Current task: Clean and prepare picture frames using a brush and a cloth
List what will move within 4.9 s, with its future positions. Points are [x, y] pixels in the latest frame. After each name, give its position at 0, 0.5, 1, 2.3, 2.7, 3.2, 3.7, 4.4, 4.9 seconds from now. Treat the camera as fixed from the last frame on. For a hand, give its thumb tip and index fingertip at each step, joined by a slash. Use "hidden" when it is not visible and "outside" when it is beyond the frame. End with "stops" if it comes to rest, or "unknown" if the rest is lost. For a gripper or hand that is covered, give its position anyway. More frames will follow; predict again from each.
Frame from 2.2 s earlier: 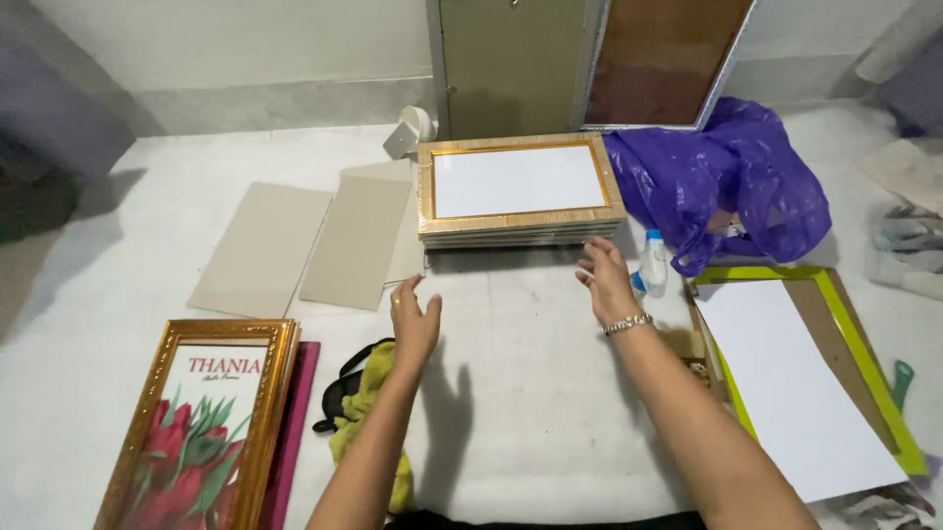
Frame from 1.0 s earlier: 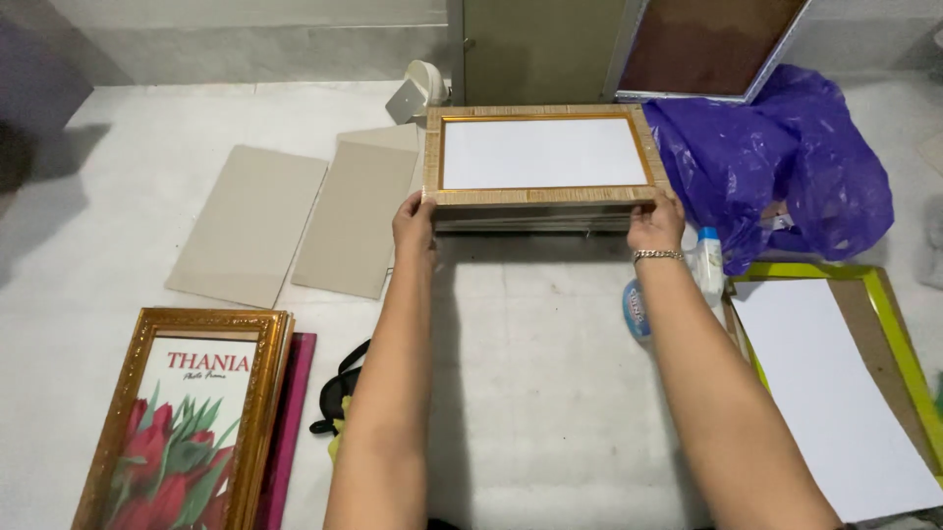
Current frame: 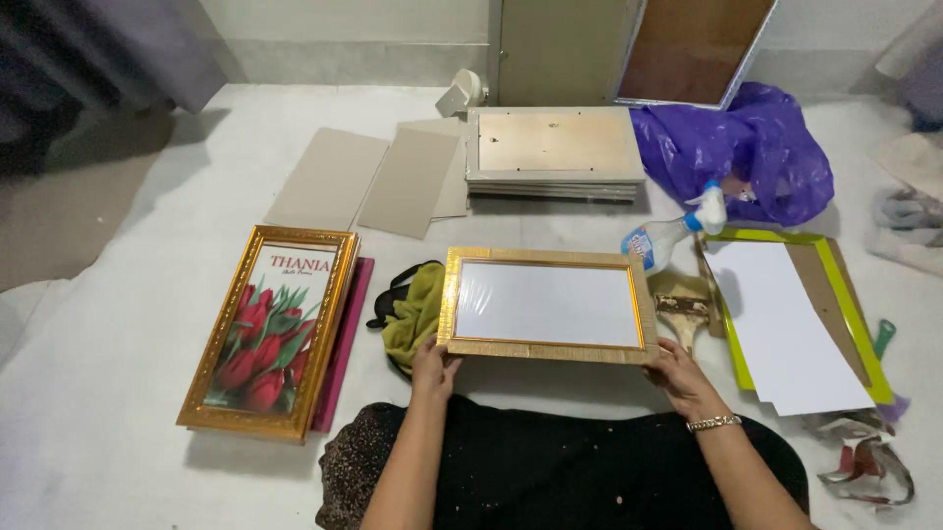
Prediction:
wide wooden paintbrush: [682, 314] [682, 314] [683, 310] [690, 338] [654, 322] [643, 309] [651, 334] [659, 279] [640, 309]
left hand: [443, 343]/[435, 332] [457, 358]/[452, 347] [465, 358]/[445, 351] [475, 337]/[444, 334] [455, 331]/[428, 338] stops
right hand: [646, 363]/[660, 339] [638, 367]/[651, 355] [652, 354]/[659, 347] [693, 325]/[701, 324] [647, 301]/[657, 308] [640, 288]/[651, 307] [631, 308]/[650, 318] [642, 269]/[657, 274] [631, 296]/[638, 296]

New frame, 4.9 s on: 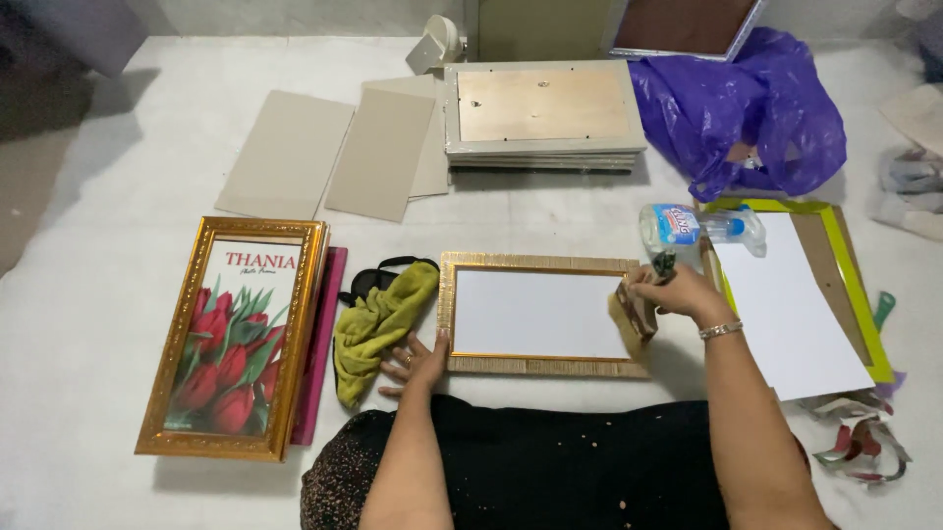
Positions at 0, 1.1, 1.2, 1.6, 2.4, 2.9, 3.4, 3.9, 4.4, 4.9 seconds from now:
wide wooden paintbrush: [639, 302] [565, 274] [515, 273] [485, 261] [483, 260] [477, 295] [469, 340] [581, 338] [525, 342] [639, 343]
right hand: [632, 292]/[639, 290] [576, 285]/[565, 276] [523, 286]/[517, 278] [492, 276]/[489, 268] [484, 248]/[483, 242] [474, 272]/[475, 270] [481, 338]/[478, 335] [589, 349]/[582, 337] [531, 355]/[532, 341] [641, 353]/[643, 339]

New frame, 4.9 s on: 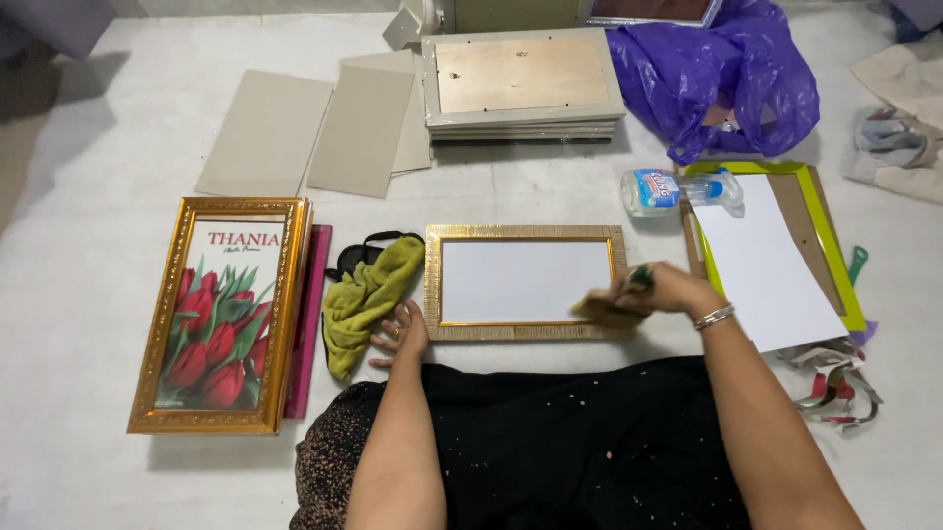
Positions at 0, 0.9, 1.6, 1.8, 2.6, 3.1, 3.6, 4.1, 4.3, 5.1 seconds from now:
wide wooden paintbrush: [617, 302] [500, 302] [446, 274] [551, 266] [565, 238] [465, 241] [634, 242] [484, 269] [616, 268] [596, 298]
right hand: [619, 311]/[622, 297] [503, 303]/[501, 295] [443, 272]/[446, 263] [553, 256]/[566, 252] [575, 225]/[580, 218] [463, 238]/[463, 226] [632, 227]/[661, 218] [484, 261]/[489, 252] [622, 265]/[633, 259] [602, 284]/[610, 282]

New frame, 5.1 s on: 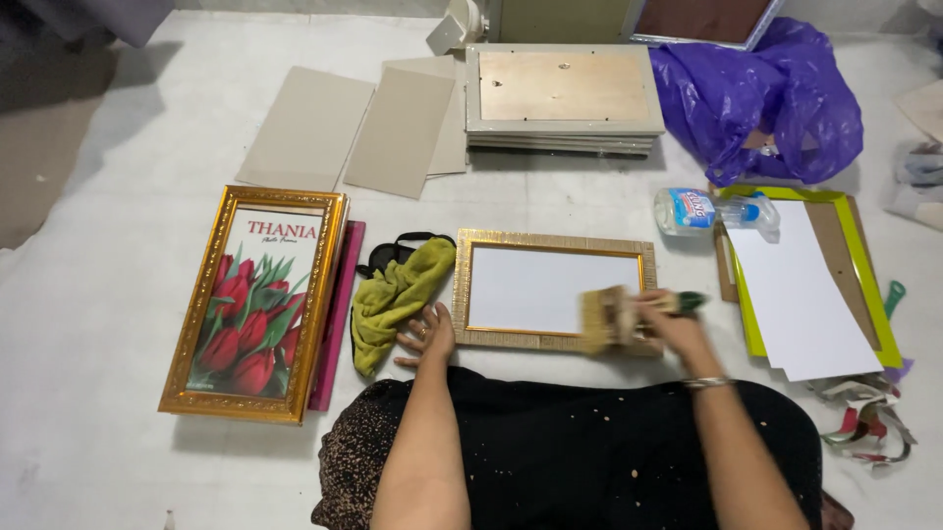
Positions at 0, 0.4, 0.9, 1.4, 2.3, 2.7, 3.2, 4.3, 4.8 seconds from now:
wide wooden paintbrush: [626, 317] [661, 320] [603, 291] [567, 247] [516, 197] [476, 233] [515, 209] [772, 319] [749, 317]
right hand: [634, 303]/[641, 301] [672, 324]/[662, 312] [607, 303]/[600, 302] [572, 252]/[570, 250] [516, 213]/[519, 207] [486, 240]/[484, 233] [512, 213]/[516, 212] [707, 310]/[693, 301] [693, 335]/[688, 332]

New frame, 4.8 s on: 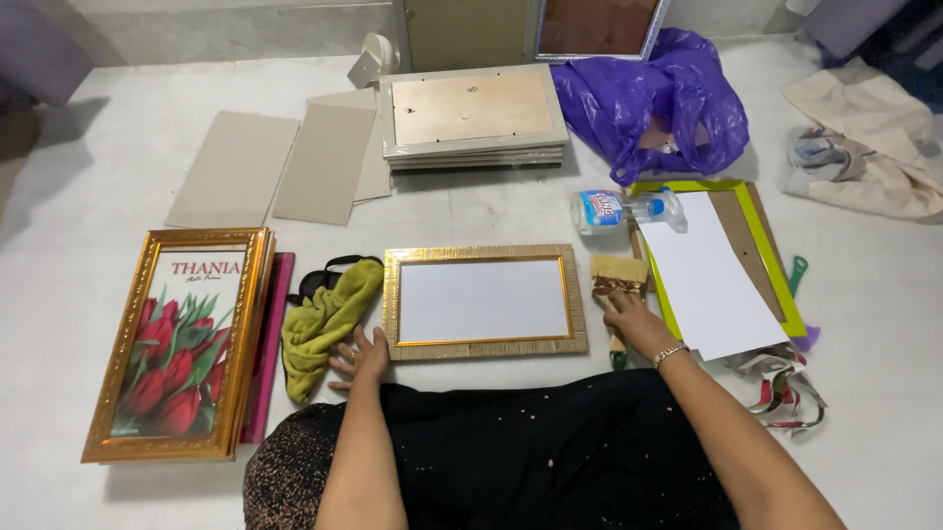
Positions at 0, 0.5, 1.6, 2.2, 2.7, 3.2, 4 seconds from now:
glass cleaner spray bottle: [620, 211] [620, 211] [598, 324] [536, 327] [603, 246] [608, 206] [608, 206]
green and black cloth: [330, 317] [330, 317] [330, 317] [330, 317] [330, 317] [330, 317] [315, 336]
left hand: [375, 325]/[355, 326] [378, 317]/[353, 328] [382, 324]/[359, 332] [384, 324]/[359, 330] [381, 324]/[358, 333] [381, 325]/[356, 330] [392, 365]/[367, 365]
right hand: [615, 325]/[610, 323] [631, 226]/[632, 222] [560, 282]/[579, 284] [489, 309]/[508, 305] [582, 209]/[613, 199] [597, 229]/[618, 215] [339, 321]/[336, 306]

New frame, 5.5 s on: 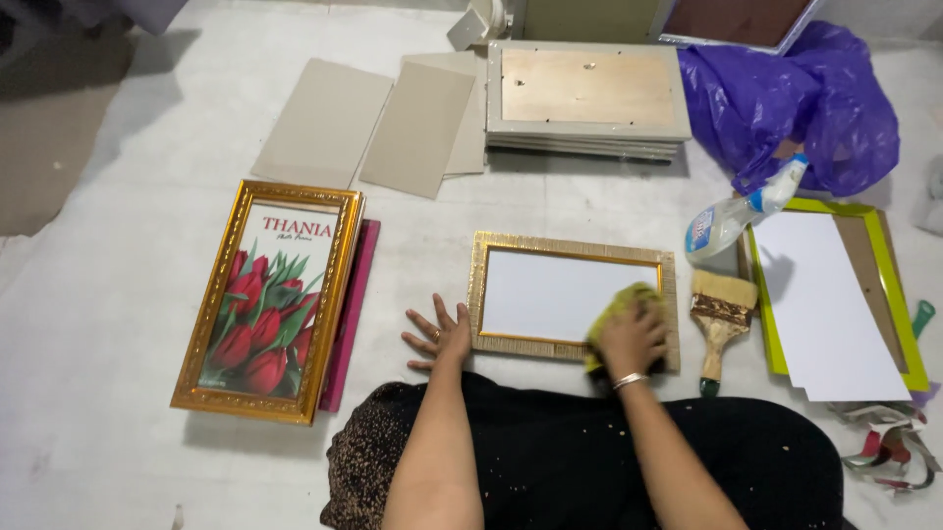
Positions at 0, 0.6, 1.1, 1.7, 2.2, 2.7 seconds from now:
green and black cloth: [622, 327] [605, 324] [503, 324] [503, 322] [551, 253] [567, 339]
right hand: [608, 317]/[634, 300] [599, 321]/[604, 303] [488, 326]/[478, 302] [485, 334]/[476, 317] [539, 244]/[533, 229] [558, 342]/[551, 327]

